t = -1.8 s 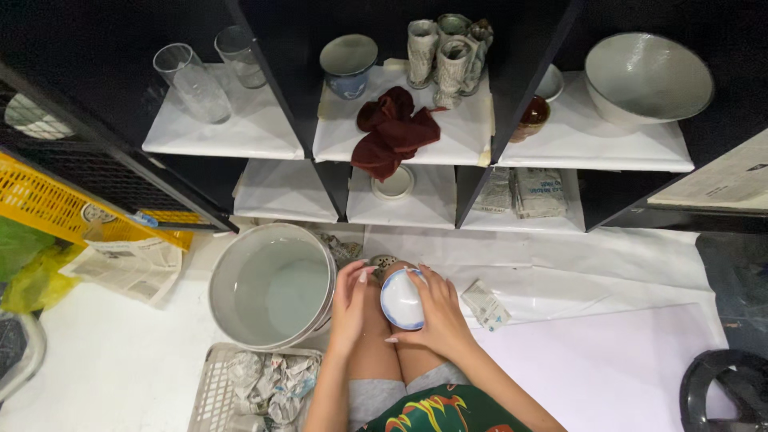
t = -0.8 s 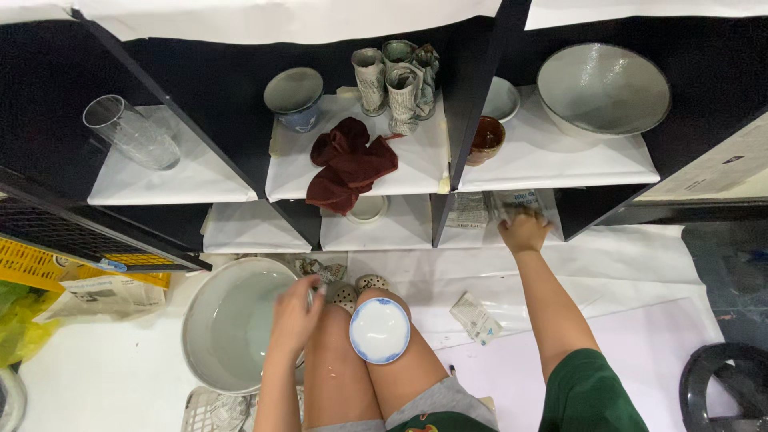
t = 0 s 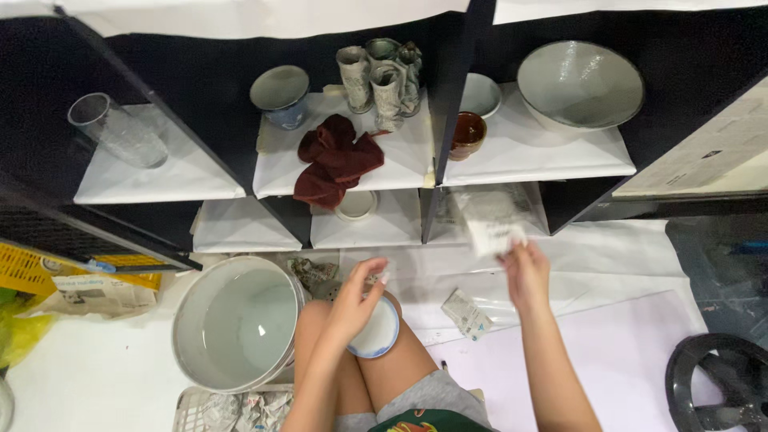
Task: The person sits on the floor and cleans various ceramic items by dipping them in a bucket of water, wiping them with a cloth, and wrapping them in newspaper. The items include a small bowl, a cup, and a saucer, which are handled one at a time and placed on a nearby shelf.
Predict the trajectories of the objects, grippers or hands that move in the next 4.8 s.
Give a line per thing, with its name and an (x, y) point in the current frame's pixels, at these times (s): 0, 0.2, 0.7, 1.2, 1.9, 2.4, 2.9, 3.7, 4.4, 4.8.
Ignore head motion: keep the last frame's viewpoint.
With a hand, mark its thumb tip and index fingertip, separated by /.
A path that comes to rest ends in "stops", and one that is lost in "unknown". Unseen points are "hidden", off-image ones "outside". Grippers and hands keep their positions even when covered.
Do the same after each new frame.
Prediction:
small white dish with blue rim: (376, 329) (376, 329) (376, 329) (376, 329) (376, 329) (368, 317) (412, 273) (361, 315) (369, 319) (373, 331)
newspaper sheet: (492, 223) (434, 268) (347, 358) (324, 404) outside (301, 354) (283, 360) (308, 351) (324, 348) (332, 353)
left hand: (386, 279)/(385, 260) (394, 295)/(373, 256) (371, 371)/(357, 333) (309, 375)/(311, 360) (326, 381)/(323, 349) (296, 357)/(283, 341) (315, 368)/(288, 346) (332, 353)/(327, 337) (346, 359)/(346, 338) (355, 357)/(356, 340)
right hand: (516, 238)/(509, 231) (477, 278)/(473, 276) (394, 316)/(397, 297) (400, 359)/(393, 331) (388, 378)/(382, 364) (380, 299)/(393, 299) (438, 268)/(435, 273) (381, 303)/(384, 311) (383, 304)/(388, 309) (387, 311)/(394, 314)

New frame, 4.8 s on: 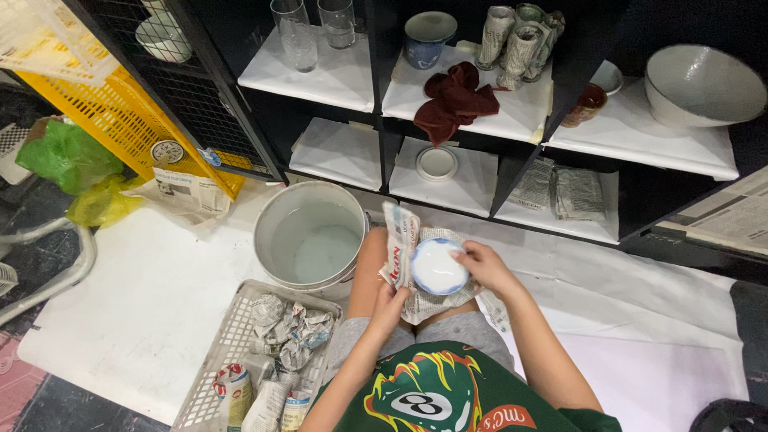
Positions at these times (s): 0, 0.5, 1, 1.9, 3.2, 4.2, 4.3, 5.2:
newspaper sheet: (408, 264) (425, 265) (444, 264) (435, 258) (435, 267) (433, 271) stops
left hand: (410, 291)/(414, 279) (428, 301)/(414, 267) (430, 296)/(433, 281) (431, 292)/(431, 278) (418, 269)/(432, 246) (435, 303)/(432, 271) (435, 303)/(431, 271) (431, 292)/(433, 269)
right hand: (453, 255)/(457, 262) (442, 263)/(448, 263) (477, 308)/(476, 299) (438, 275)/(444, 266) (436, 280)/(439, 273) (450, 266)/(442, 263) (450, 271)/(441, 267) (440, 285)/(437, 258)

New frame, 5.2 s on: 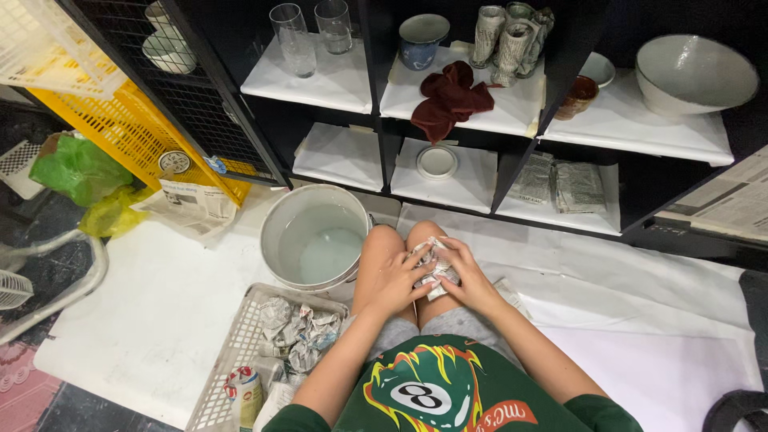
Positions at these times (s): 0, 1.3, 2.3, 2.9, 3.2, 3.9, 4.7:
newspaper sheet: (436, 269) (432, 274) (434, 274) (433, 264) (432, 256) (441, 256) (365, 266)
left hand: (432, 287)/(435, 265) (420, 261)/(417, 248) (424, 241)/(438, 233) (418, 241)/(432, 232) (417, 248)/(416, 217) (431, 249)/(426, 231) (384, 298)/(360, 255)
right hand: (441, 279)/(438, 253) (447, 257)/(438, 245) (451, 259)/(438, 247) (459, 284)/(452, 275) (450, 267)/(451, 264) (448, 254)/(454, 245) (373, 256)/(367, 249)

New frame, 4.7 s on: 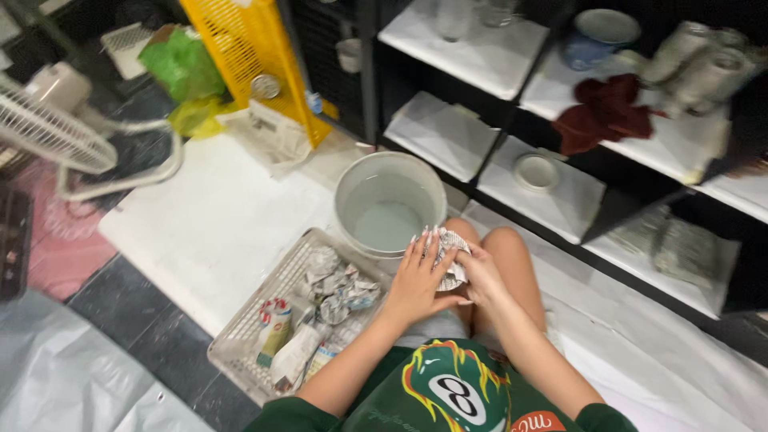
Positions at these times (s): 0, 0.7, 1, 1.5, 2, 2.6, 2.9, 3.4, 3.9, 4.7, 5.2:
newspaper sheet: (450, 259) (340, 286) (336, 280) (343, 275) (338, 282) stops
newspaper-wrapped glass: (706, 82) (706, 82) (706, 82) (706, 82) (706, 82) (706, 82) (706, 82) (700, 92) (681, 73) (592, 141) (421, 197)
left hand: (460, 299)/(452, 248) (331, 283)/(336, 286) (319, 268)/(315, 274) (336, 271)/(316, 278) (328, 264)/(320, 260) (475, 188)/(479, 177) (611, 166)/(617, 153) (688, 119)/(680, 87) (682, 93)/(671, 68) (602, 157)/(583, 129) (434, 197)/(430, 188)
right hand: (451, 249)/(446, 239) (378, 250)/(364, 261) (389, 235)/(372, 243) (389, 231)/(375, 240) (405, 222)/(383, 226) (627, 222)/(617, 218) outside/(745, 255) (735, 219)/(708, 227) (695, 185)/(709, 167) (617, 162)/(602, 152) (439, 205)/(421, 205)

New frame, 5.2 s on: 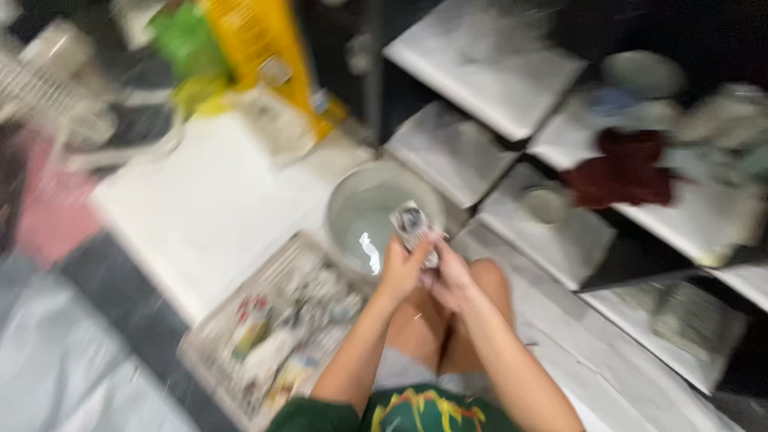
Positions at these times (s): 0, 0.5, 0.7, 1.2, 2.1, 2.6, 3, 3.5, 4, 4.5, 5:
newspaper-wrapped glass: (415, 232) (278, 302) (282, 319) (271, 287) hidden hidden hidden hidden hidden hidden hidden
glass wrapped in blue-printed newspaper: outside outside outside outside outside outside outside outside (618, 288) (553, 283) (488, 288)
left hand: (429, 237)/(426, 225) (291, 300)/(288, 300) (294, 308)/(283, 313) (283, 277)/(272, 279) (447, 203)/(456, 183) (702, 190)/(707, 169) (684, 185)/(692, 175) (700, 198)/(709, 175) (614, 278)/(619, 252) (541, 271)/(538, 249) (483, 278)/(486, 258)
right hand: (435, 239)/(416, 235) (330, 294)/(328, 298) (337, 294)/(336, 298) (339, 294)/(336, 299) (581, 210)/(588, 195) (722, 160)/outside (736, 162)/outside (721, 203)/outside (606, 299)/(614, 284) (555, 320)/(556, 290) (513, 314)/(481, 305)

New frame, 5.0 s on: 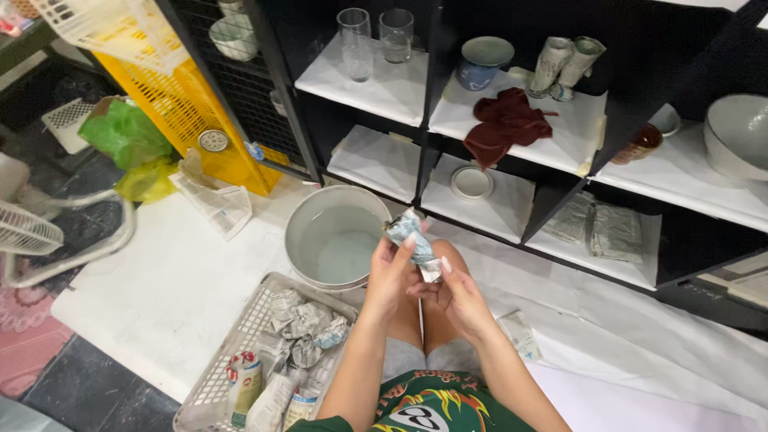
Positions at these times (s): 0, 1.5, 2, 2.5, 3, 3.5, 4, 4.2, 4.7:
glass wrapped in blue-printed newspaper: (414, 244) (247, 350) (251, 342) (262, 346) stops
newspaper-wrapped glass: (550, 66) (550, 66) (550, 66) (550, 66) (550, 66) (550, 66) (553, 80) (571, 72) (520, 157)
left hand: (409, 238)/(412, 225) (264, 340)/(245, 346) (270, 330)/(244, 346) (351, 218)/(347, 205) (509, 167)/(513, 146) (535, 93)/(532, 79) (535, 88)/(538, 78) (529, 76)/(548, 68) (488, 166)/(497, 143)
right hand: (447, 264)/(422, 267) (324, 302)/(319, 308) (328, 276)/(319, 281) (444, 204)/(433, 197) (561, 164)/(566, 150) (546, 107)/(563, 84) (536, 92)/(551, 85) (549, 83)/(561, 73) (514, 179)/(509, 166)

